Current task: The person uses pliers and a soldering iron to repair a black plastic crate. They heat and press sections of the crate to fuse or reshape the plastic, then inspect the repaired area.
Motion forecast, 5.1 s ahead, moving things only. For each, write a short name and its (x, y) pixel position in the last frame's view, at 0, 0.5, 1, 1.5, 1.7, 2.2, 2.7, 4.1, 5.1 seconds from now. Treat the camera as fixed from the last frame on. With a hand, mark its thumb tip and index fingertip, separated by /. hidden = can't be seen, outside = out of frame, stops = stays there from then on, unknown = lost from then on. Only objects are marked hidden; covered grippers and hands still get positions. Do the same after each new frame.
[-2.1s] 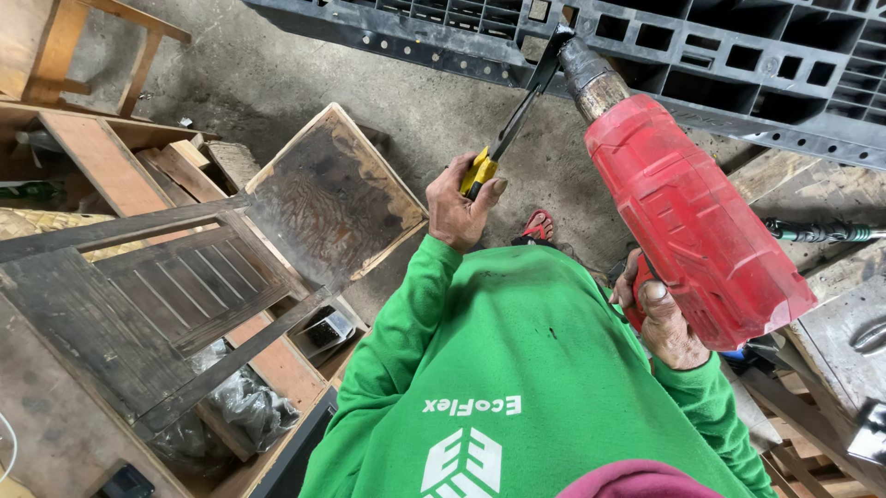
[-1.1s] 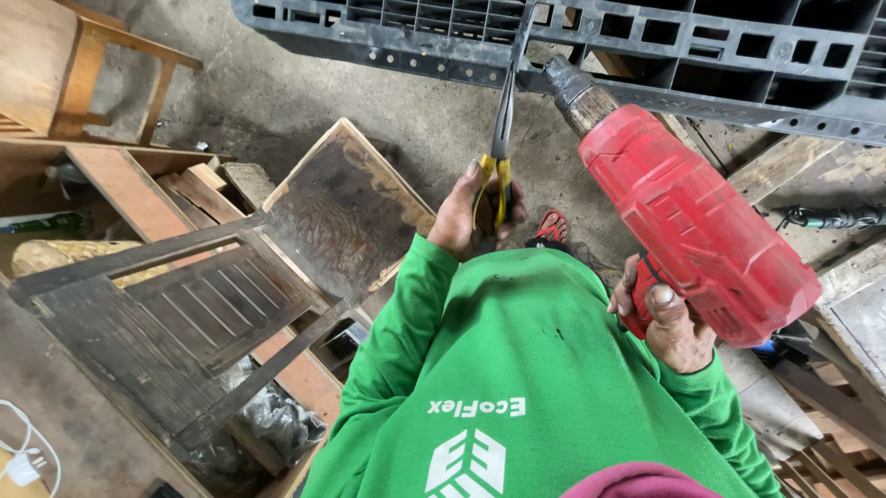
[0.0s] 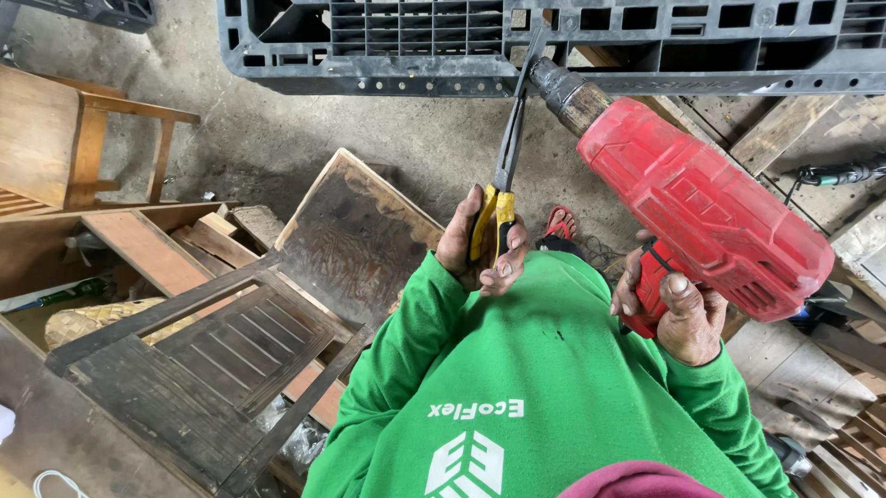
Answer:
red heat gun: (688, 205) (699, 203) (705, 201) (711, 199) (709, 199) (705, 185) (698, 182) (707, 179) (706, 196)
yellow-handled long-nose pliers: (503, 181) (504, 186) (502, 187) (502, 190) (500, 193) (492, 201) (491, 201) (494, 203) (501, 190)
small black plastic strip: (534, 48) (540, 58) (538, 60) (541, 63) (540, 66) (523, 77) (511, 79) (516, 85) (532, 64)
left hand: (468, 189)/(506, 244) (471, 191)/(511, 248) (470, 191)/(509, 247) (468, 197)/(510, 250) (467, 198)/(510, 252) (458, 207)/(504, 259) (459, 211)/(510, 258) (461, 210)/(504, 265) (468, 197)/(509, 251)
right hand: (679, 283)/(650, 232) (685, 284)/(659, 234) (690, 284)/(665, 230) (699, 284)/(668, 230) (700, 282)/(667, 232) (704, 264)/(665, 221) (703, 258)/(660, 219) (711, 259)/(666, 216) (701, 274)/(664, 231)

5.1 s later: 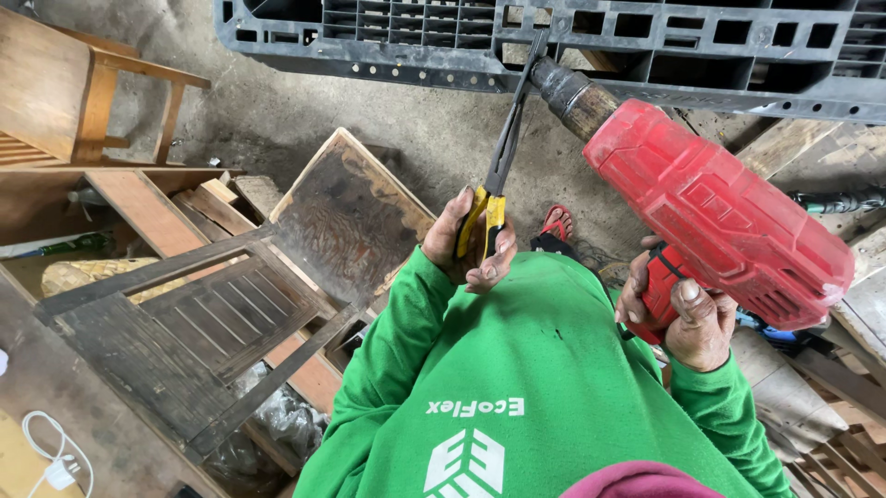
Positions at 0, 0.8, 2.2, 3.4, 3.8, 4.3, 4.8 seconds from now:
red heat gun: (700, 208) (711, 246) (735, 255) (731, 262) (745, 257) (749, 254) (745, 248)
yellow-handled long-nose pliers: (494, 184) (512, 174) (525, 178) (528, 182) (524, 185) (519, 187) (514, 184)
small black plastic strip: (534, 55) (584, 55) (601, 79) (606, 67) (603, 76) (598, 79) (594, 74)
left hand: (460, 189)/(498, 247) (475, 176)/(511, 230) (495, 183)/(518, 230) (494, 176)/(508, 248) (492, 178)/(504, 249) (486, 181)/(504, 248) (478, 180)/(499, 246)
right hand: (686, 288)/(656, 238) (688, 324)/(661, 267) (703, 332)/(675, 275) (702, 337)/(678, 281) (714, 334)/(687, 275) (717, 334)/(691, 273) (719, 327)/(691, 268)

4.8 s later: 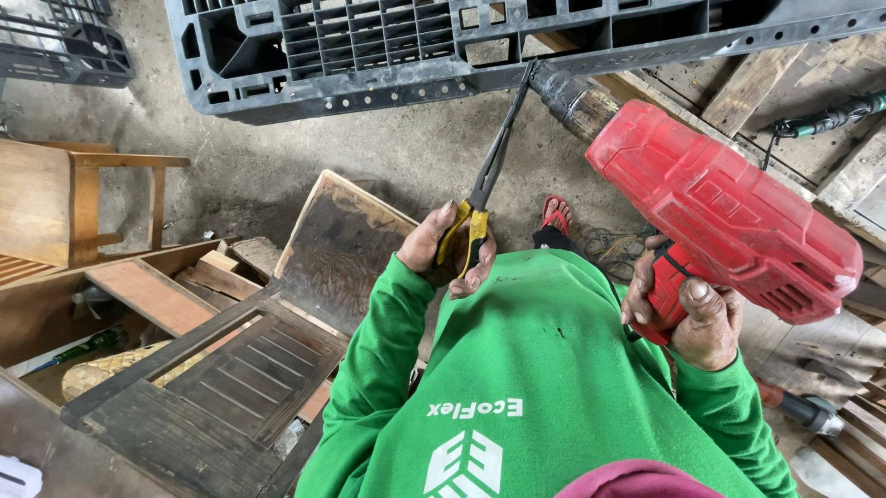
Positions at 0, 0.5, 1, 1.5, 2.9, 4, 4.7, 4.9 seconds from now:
red heat gun: (705, 208) (705, 203) (704, 202) (709, 199) stops
yellow-handled long-nose pliers: (479, 198) (476, 195) (474, 194) (463, 184) (459, 178) (462, 177) (468, 167) (476, 170)
small black plastic strip: (526, 82) (524, 77) (523, 79) (516, 82) (513, 70) (523, 80) (540, 83) (546, 106)
left hand: (445, 202)/(480, 259) (442, 199)/(480, 255) (441, 201)/(479, 255) (435, 198)/(465, 233) (442, 195)/(460, 212) (449, 200)/(466, 202) (461, 194)/(445, 189) (475, 201)/(442, 191)

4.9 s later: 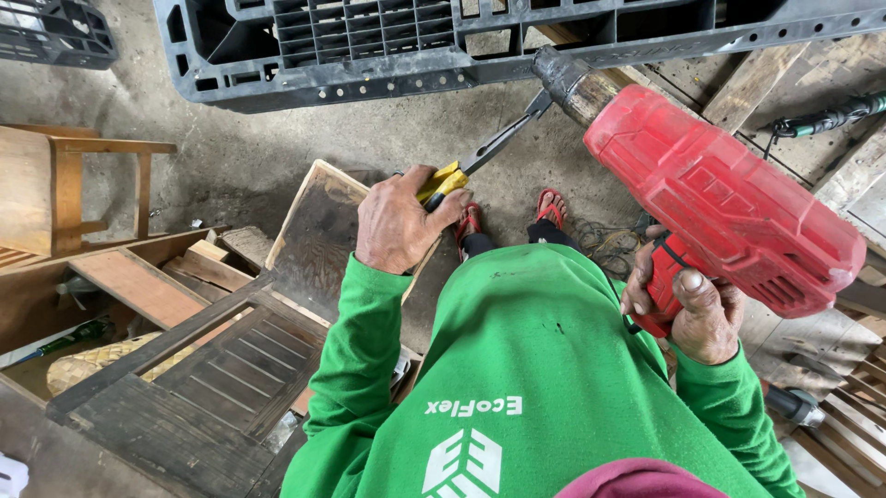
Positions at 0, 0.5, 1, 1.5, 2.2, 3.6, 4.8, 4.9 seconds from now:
red heat gun: (706, 196) (691, 194) (708, 203) (681, 204) (689, 196) (682, 205) (685, 220) (686, 221)
yellow-handled long-nose pliers: (469, 166) (469, 164) (454, 160) (456, 154) (455, 164) stops
small black plastic strip: (540, 102) (544, 107) (528, 77) (521, 55) (517, 63) (526, 70) (532, 78) (534, 77)
left hand: (468, 197)/(434, 186) (467, 197)/(433, 180) (451, 189)/(436, 178) (463, 188)/(430, 182) (465, 199)/(434, 190) stops
right hand: (690, 280)/(661, 227) (678, 274)/(658, 226) (697, 280)/(667, 234) (670, 281)/(647, 234) (672, 274)/(651, 225) (668, 283)/(644, 233) (671, 297)/(648, 248) (669, 297)/(646, 249)

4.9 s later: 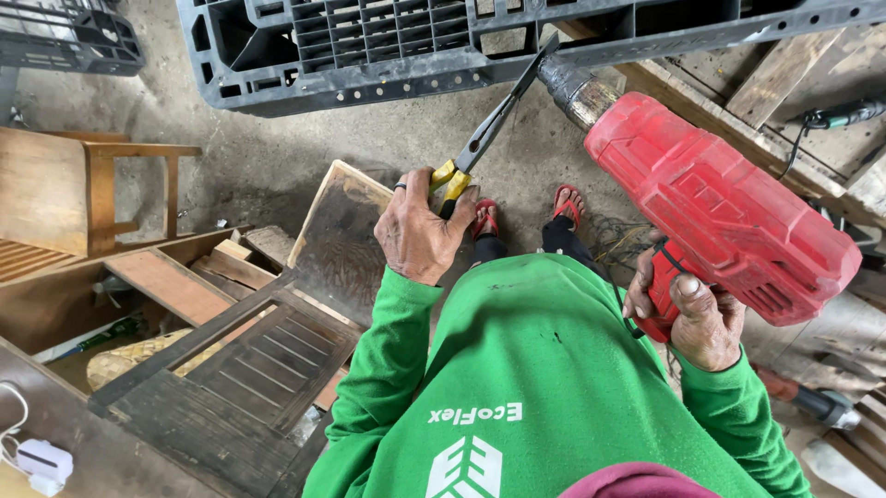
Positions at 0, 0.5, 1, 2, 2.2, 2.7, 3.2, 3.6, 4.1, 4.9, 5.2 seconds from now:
red heat gun: (703, 203) (685, 246) (708, 261) (816, 317) (869, 332) (867, 319) (868, 312) (867, 308) (865, 306) (865, 300) (864, 298)
yellow-handled long-nose pliers: (465, 162) (473, 163) (495, 176) (645, 207) (673, 215) (681, 219) (679, 219) (671, 218) (663, 220) stops
small black plastic strip: (536, 65) (550, 68) (568, 77) (726, 110) (772, 112) (780, 116) (775, 113) (766, 113) (753, 113) stops
left hand: (473, 194)/(435, 177) (479, 194)/(451, 185) (493, 196)/(488, 211) (606, 201)/(626, 271) (636, 206)/(655, 276) (646, 213)/(663, 280) (644, 212)/(660, 279) (638, 216)/(652, 280) (629, 218)/(645, 280) stops
right hand: (688, 285)/(663, 235) (663, 325)/(643, 266) (687, 335)/(664, 277) (800, 385)/(762, 325) (847, 396)/(802, 333) (852, 385)/(802, 327) (853, 377)/(800, 321) (853, 375)/(801, 317) (853, 372)/(801, 314) stops

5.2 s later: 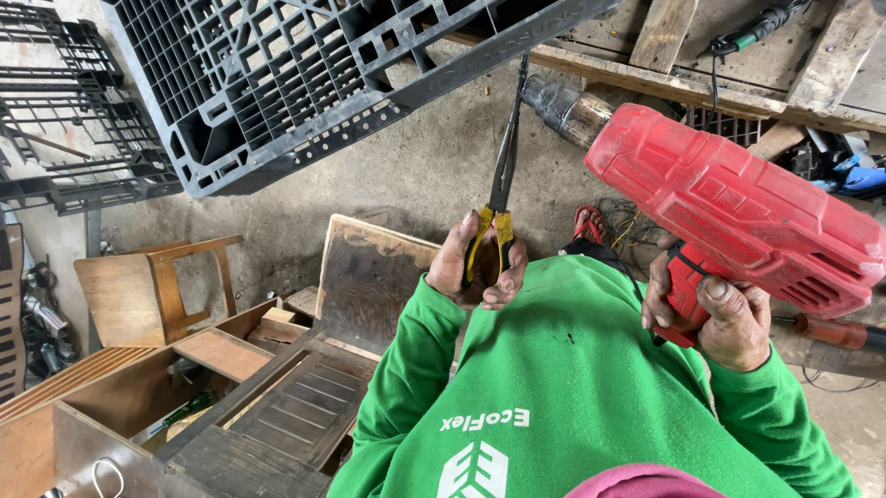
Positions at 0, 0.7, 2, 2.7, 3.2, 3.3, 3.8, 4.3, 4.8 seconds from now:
red heat gun: (716, 209) (710, 213) (718, 218) (663, 227) (594, 250) (590, 250) (593, 246) (592, 246) (580, 251)
yellow-handled long-nose pliers: (498, 202) (493, 208) (488, 217) (464, 200) (427, 197) (426, 197) (423, 197) (418, 192) (413, 182)
small black plastic strip: (522, 79) (514, 89) (517, 102) (491, 94) (461, 98) (461, 98) (466, 100) (470, 101) (473, 104)
left hand: (464, 214)/(510, 262) (459, 215)/(497, 273) (455, 222)/(501, 248) (434, 213)/(484, 246) (403, 214)/(447, 240) (403, 215)/(444, 239) (408, 216)/(437, 232) (414, 218)/(412, 207) (415, 213)/(387, 186)
right hand: (715, 287)/(675, 240) (715, 290)/(671, 243) (721, 295)/(676, 244) (656, 301)/(630, 251) (570, 323)/(568, 272) (563, 324)/(564, 272) (560, 319)/(562, 267) (556, 318)/(562, 266) (543, 322)/(554, 268)

